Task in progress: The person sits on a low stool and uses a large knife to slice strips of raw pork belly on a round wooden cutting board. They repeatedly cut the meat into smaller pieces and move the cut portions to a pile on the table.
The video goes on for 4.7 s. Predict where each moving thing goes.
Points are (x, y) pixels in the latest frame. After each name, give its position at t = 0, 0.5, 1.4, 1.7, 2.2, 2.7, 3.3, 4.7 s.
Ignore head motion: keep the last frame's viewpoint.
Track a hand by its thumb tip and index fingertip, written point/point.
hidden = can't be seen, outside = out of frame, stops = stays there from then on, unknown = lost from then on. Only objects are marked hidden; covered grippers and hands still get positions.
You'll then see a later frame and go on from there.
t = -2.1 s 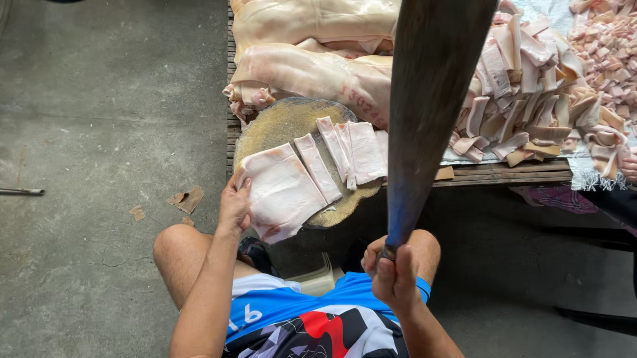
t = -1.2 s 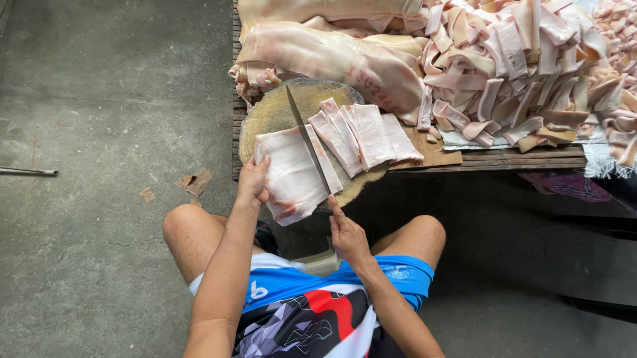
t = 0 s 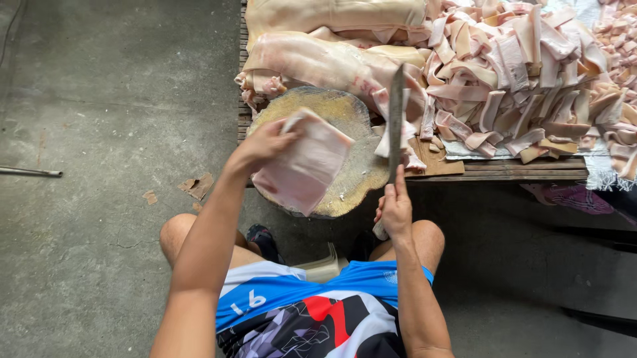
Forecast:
large knife: (395, 134) (323, 141) (346, 151) (344, 143) (364, 127) (347, 159) (322, 164) (316, 161)
pale pork slab: (311, 154) (397, 136) stops
pork slab with red spot: hidden (299, 164) (297, 162) (295, 166) (295, 172) (295, 171) (290, 175) (302, 179)
left hand: (300, 136)/(303, 131) (268, 168)/(263, 162) (267, 157)/(263, 150) (268, 164)/(259, 154) (263, 163)/(260, 161) (263, 162)/(264, 160) (265, 163)/(264, 161) (284, 166)/(280, 159)
right hand: (389, 186)/(400, 165) (350, 210)/(351, 187) (363, 222)/(367, 197) (359, 224)/(366, 199) (374, 231)/(386, 202) (365, 237)/(369, 213) (347, 242)/(348, 219) (334, 234)/(338, 209)

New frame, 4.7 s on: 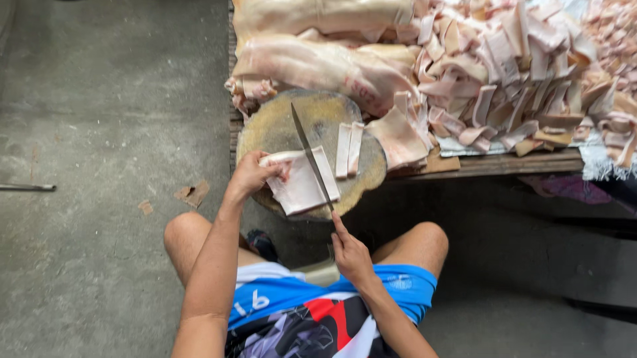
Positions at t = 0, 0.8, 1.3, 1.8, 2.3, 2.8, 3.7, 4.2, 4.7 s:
large knife: (313, 161) (323, 155) (300, 160) (307, 161) (299, 143) (486, 122) (296, 169) (293, 173) (367, 180)
pork slab with red spot: (300, 180) (292, 180) (294, 179) (296, 177) (295, 169) (293, 166) (283, 166) (299, 216) (326, 175)
left hand: (281, 167)/(277, 160) (271, 170)/(270, 159) (273, 168)/(270, 161) (273, 165)/(270, 157) (270, 161)/(269, 160) (252, 170)/(252, 166) (288, 170)/(279, 169) (288, 204)/(296, 195) (328, 185)/(332, 164)
right hand: (333, 234)/(336, 209) (346, 229)/(349, 205) (325, 229)/(327, 203) (332, 236)/(332, 214) (330, 228)/(330, 203) (373, 245)/(368, 230) (321, 243)/(324, 216) (315, 275)/(322, 246) (359, 261)/(368, 229)

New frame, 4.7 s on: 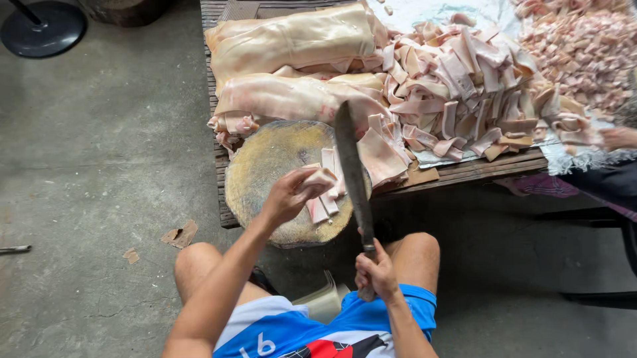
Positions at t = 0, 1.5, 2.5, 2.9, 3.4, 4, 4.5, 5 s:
large knife: (355, 184) (397, 190) (381, 172) (312, 171) (317, 133) (315, 171) (293, 167) (302, 178)
pale pork slab: (382, 155) (382, 155) (303, 177) (267, 196) (273, 199) (263, 203) (271, 197) (270, 198)
pork slab with red spot: (318, 182) (432, 64) hidden hidden hidden hidden hidden hidden
left hand: (322, 190)/(322, 171) (424, 104)/(407, 71) (278, 200)/(273, 202) (218, 198)/(204, 190) (235, 202)/(234, 192) (234, 201)/(233, 190) (243, 198)/(242, 188) (243, 196)/(240, 185)
right hand: (358, 260)/(363, 230) (373, 233)/(375, 220) (374, 245)/(372, 222) (340, 244)/(344, 218) (347, 234)/(352, 204) (340, 233)/(340, 210) (326, 232)/(326, 207) (330, 239)/(329, 217)

